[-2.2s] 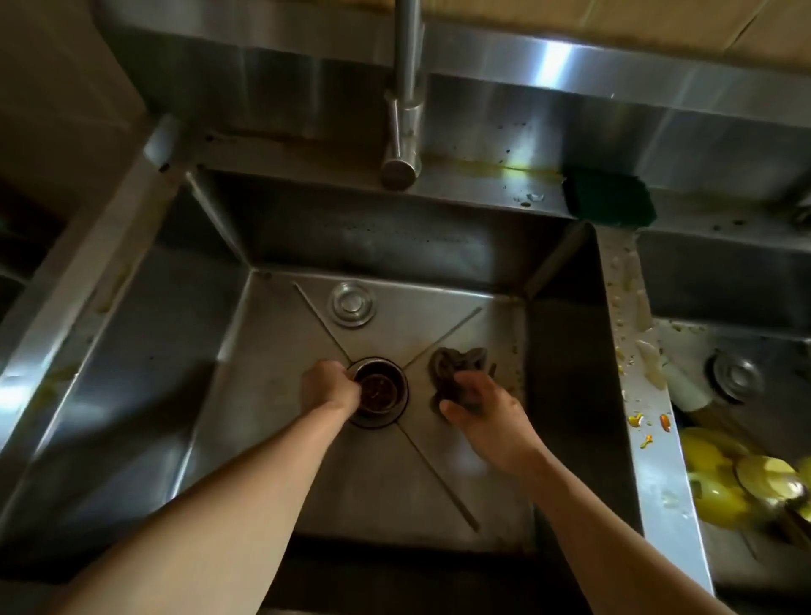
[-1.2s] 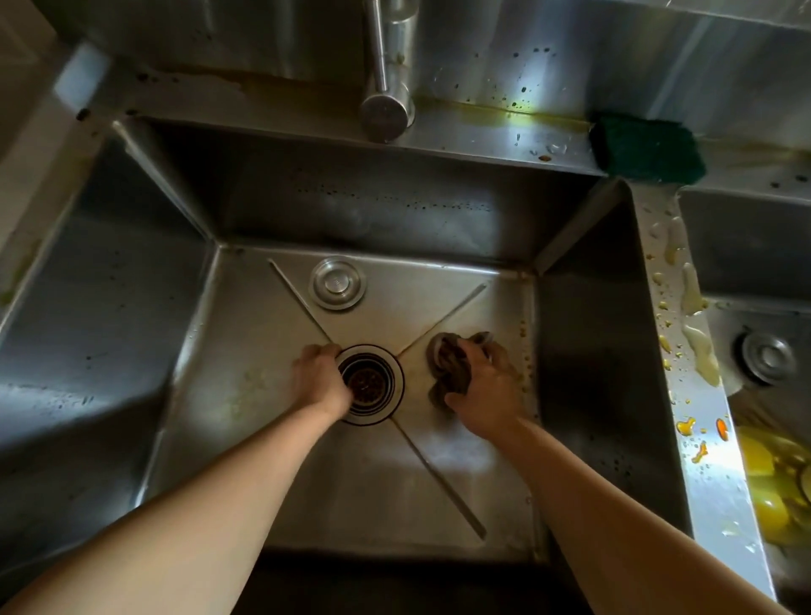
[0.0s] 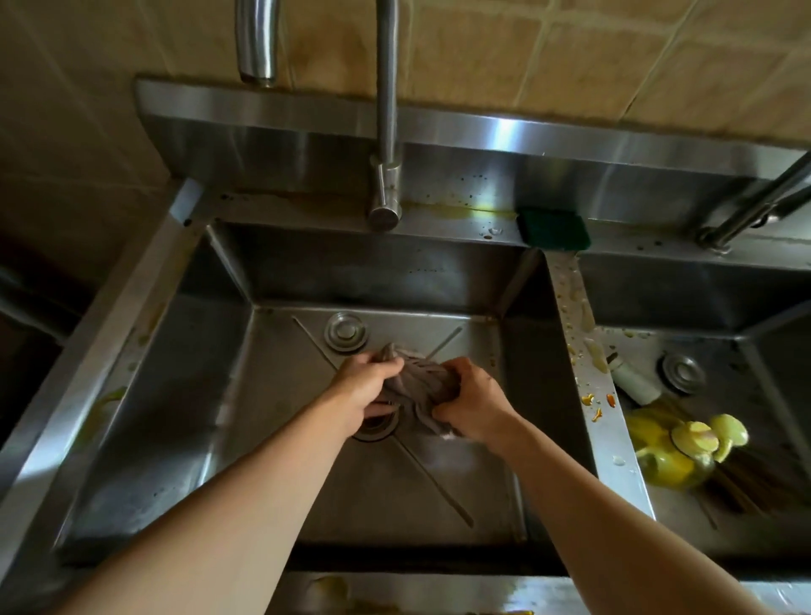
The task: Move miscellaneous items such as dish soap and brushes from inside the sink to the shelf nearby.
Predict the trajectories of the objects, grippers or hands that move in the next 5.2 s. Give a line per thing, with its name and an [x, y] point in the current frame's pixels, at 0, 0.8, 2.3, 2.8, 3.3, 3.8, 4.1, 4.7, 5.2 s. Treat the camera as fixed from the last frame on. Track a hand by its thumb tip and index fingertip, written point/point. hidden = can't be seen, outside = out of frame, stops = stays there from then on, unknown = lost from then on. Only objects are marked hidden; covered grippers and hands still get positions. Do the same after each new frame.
gray-brown dishcloth: [416, 388] [682, 312] outside outside [809, 386] [764, 397] [735, 391] [675, 376] [656, 367]
bamboo pot brush: [678, 421] [678, 421] [678, 421] [678, 421] [678, 421] [678, 421] [678, 421] [678, 421] [698, 447]
left hand: [402, 360]/[399, 355] [627, 309]/[618, 262] outside outside [785, 368]/[800, 393] [739, 388]/[765, 388] [732, 380]/[740, 380] [656, 352]/[648, 358] [633, 350]/[628, 358]
right hand: [433, 408]/[436, 372] [732, 325]/[748, 312] outside outside outside [782, 363]/[767, 375] [742, 367]/[737, 375] [700, 376]/[689, 387] [654, 400]/[656, 387]

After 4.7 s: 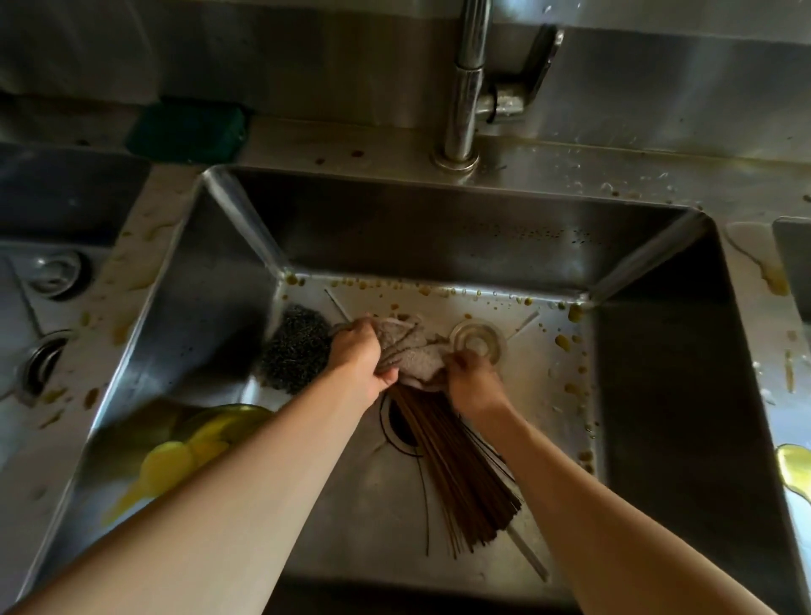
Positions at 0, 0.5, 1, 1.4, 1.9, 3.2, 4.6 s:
gray-brown dishcloth: [408, 351] [374, 339] [403, 353] [415, 364] [419, 392] [419, 411] [421, 414]
bamboo pot brush: [433, 425] [442, 443] [543, 445] [546, 428] stops
left hand: [368, 319]/[377, 325] [330, 314]/[346, 323] [364, 332]/[376, 336] [380, 354]/[399, 352] [403, 356]/[411, 380] [401, 380]/[405, 394] [408, 357]/[414, 378]
right hand: [446, 353]/[441, 366] [401, 378]/[423, 361] [516, 377]/[550, 373] [460, 342]/[469, 326] [413, 341]/[419, 354] [408, 380]/[399, 394] [432, 354]/[423, 379]

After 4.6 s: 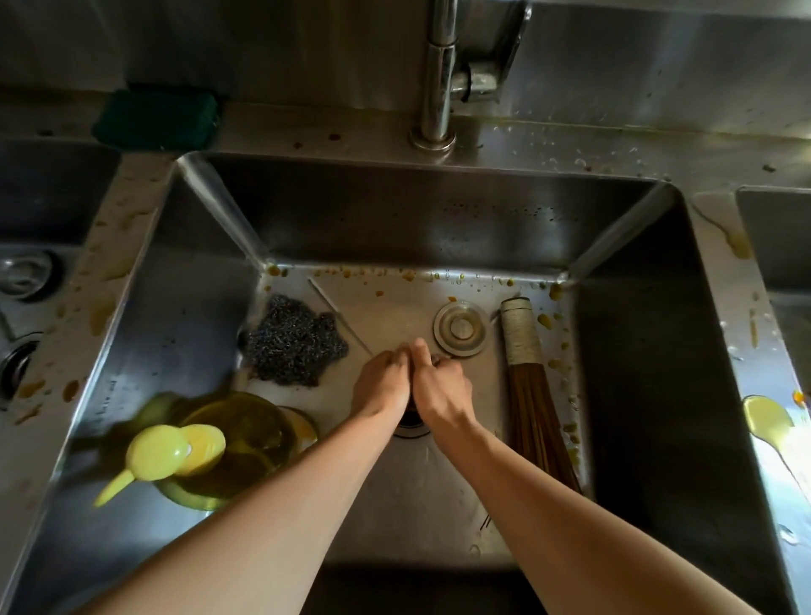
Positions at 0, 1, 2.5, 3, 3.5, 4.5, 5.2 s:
gray-brown dishcloth: [412, 396] [411, 401] [427, 382] [425, 487] stops
bamboo pot brush: [532, 399] [532, 399] [532, 399] [532, 399] [533, 419] [530, 309] [538, 231]
left hand: [397, 341]/[403, 362] [394, 364]/[404, 373] [394, 396]/[414, 369] [371, 431]/[370, 403] [397, 411]/[389, 386] [374, 372]/[376, 352] [204, 373]/[232, 330]
right hand: [420, 336]/[412, 362] [407, 378]/[401, 374] [419, 420]/[440, 339] [432, 486]/[432, 443] [501, 390]/[530, 355] [513, 258]/[579, 212] [493, 132]/[707, 45]

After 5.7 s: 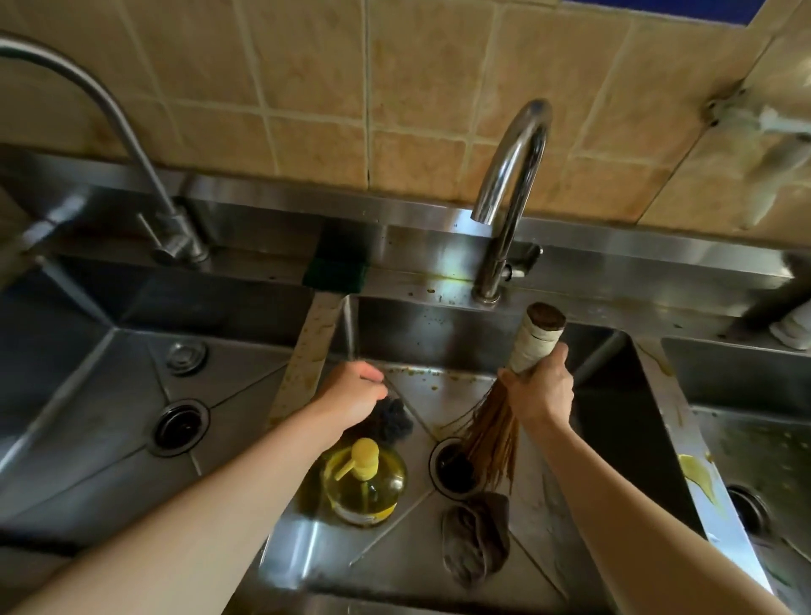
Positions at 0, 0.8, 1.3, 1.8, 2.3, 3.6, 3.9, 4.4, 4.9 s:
bamboo pot brush: [511, 396] [473, 388] [489, 395] [535, 420] [530, 421] [406, 437] [69, 462] outside hidden
yellow dish soap pump bottle: [364, 482] [362, 478] [370, 471] [400, 426] [401, 407] [258, 410] outside outside outside
left hand: [381, 389]/[386, 377] [400, 467]/[377, 456] [382, 442]/[390, 430] [431, 384]/[413, 369] [434, 345]/[416, 327] [236, 289]/[219, 270] outside unknown
right hand: [502, 371]/[540, 354] [468, 380]/[498, 363] [480, 375]/[517, 360] [513, 384]/[556, 368] [512, 386]/[556, 365] [377, 335]/[405, 257] [152, 323]/[171, 198] outside outside

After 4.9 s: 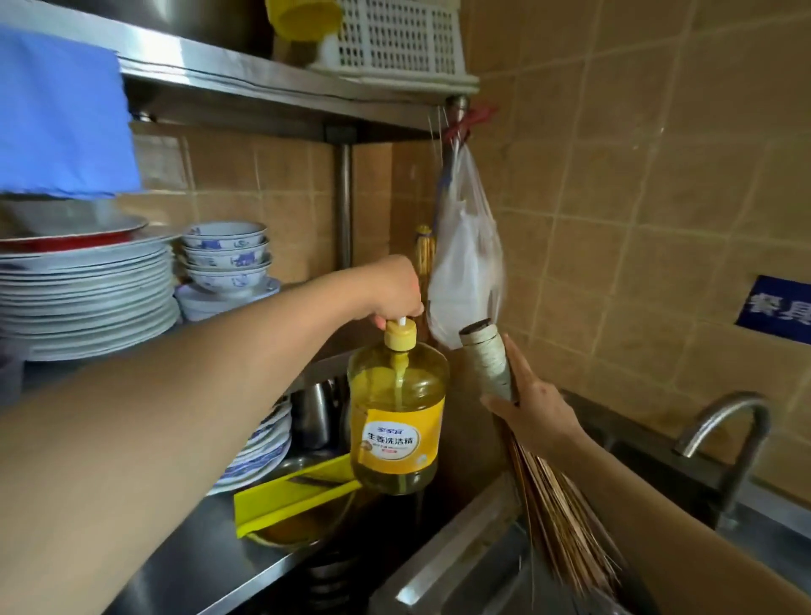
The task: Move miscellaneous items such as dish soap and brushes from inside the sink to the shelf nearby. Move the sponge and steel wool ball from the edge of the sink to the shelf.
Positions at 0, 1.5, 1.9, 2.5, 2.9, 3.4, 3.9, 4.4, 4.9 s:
bamboo pot brush: [530, 450] [430, 326] [419, 321] [373, 317] [350, 315] [364, 323] [351, 313] [344, 317] [344, 317]
yellow dish soap pump bottle: [397, 416] [363, 268] [363, 273] [359, 267] stops
left hand: [417, 307]/[414, 309] [376, 200]/[378, 205] [373, 203]/[377, 209] [338, 215]/[332, 207] [304, 242]/[299, 234] [298, 259]/[293, 254] [310, 264]/[311, 255] [380, 293]/[381, 286] [563, 452]/[558, 430]
right hand: [482, 392]/[504, 328] [413, 302]/[433, 262] [401, 297]/[417, 257] [342, 292]/[353, 257] [316, 303]/[324, 282] [320, 300]/[327, 296] [320, 298]/[331, 281] [405, 323]/[427, 293] [601, 504]/[643, 458]

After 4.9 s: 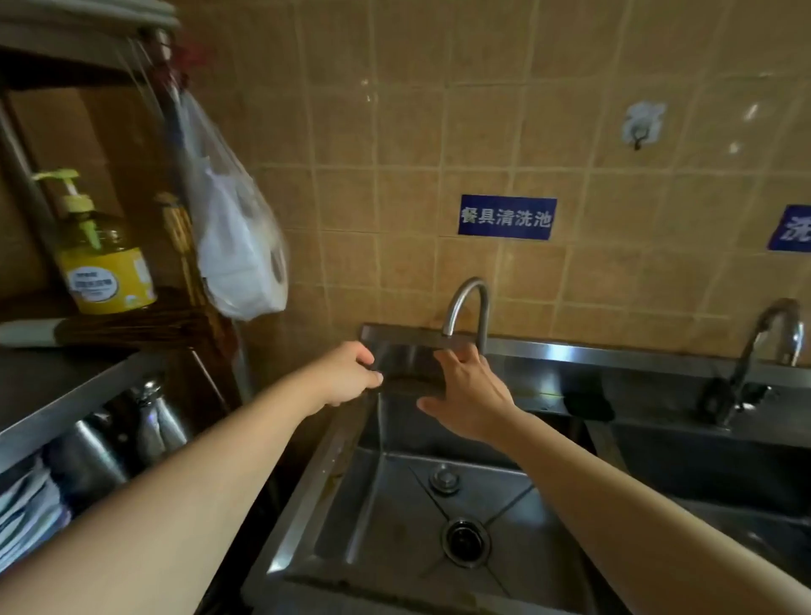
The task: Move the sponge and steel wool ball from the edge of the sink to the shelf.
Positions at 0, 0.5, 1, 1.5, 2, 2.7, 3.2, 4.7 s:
green scouring sponge: [589, 407] [589, 407] [589, 407] [589, 407] [597, 410] [737, 440] [774, 455] [795, 468]
left hand: [380, 371]/[374, 355] [564, 398]/[554, 384] [604, 407]/[594, 396] [596, 399]/[583, 404] [598, 410]/[583, 409] [715, 420]/[713, 411] [762, 440]/[769, 434] [786, 462]/[799, 458]
right hand: [415, 396]/[434, 350] [602, 423]/[621, 385] [653, 439]/[666, 410] [650, 428]/[654, 405] [661, 437]/[662, 417] [796, 472]/[770, 426] outside/[800, 456] outside

